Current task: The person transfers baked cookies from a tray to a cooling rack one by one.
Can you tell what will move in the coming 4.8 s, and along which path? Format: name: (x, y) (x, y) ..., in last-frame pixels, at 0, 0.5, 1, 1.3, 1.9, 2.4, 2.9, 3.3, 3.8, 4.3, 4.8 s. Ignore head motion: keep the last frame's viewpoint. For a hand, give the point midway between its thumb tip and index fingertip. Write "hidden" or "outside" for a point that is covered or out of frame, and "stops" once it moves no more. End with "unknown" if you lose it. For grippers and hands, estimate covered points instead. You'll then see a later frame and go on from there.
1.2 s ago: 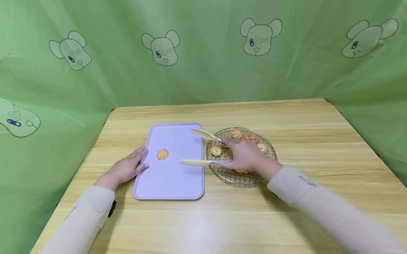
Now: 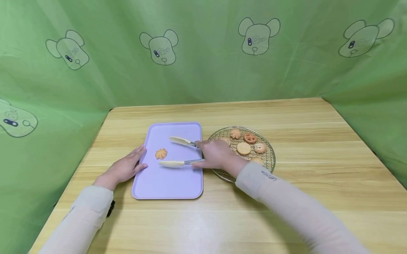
metal tongs with cream tips: (184, 163) (180, 163) (178, 162) (177, 161) (179, 161) (185, 157) (191, 156) (200, 157) (209, 159) (222, 161) (233, 165)
golden swirl cookie: (161, 154) (161, 154) (161, 154) (161, 154) (163, 152) (167, 148) (171, 146) (176, 146) (186, 149) (196, 151) (207, 154)
right hand: (204, 153) (200, 155) (197, 156) (197, 157) (197, 157) (203, 153) (210, 152) (218, 153) (229, 155) (241, 157) (252, 160)

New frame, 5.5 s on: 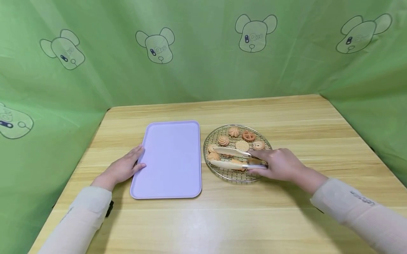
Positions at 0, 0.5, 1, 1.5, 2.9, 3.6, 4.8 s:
metal tongs with cream tips: (241, 167) (243, 168) (244, 166) (237, 163) (251, 140) (267, 133) hidden
right hand: (259, 161) (261, 162) (261, 159) (257, 152) (274, 134) (290, 132) unknown

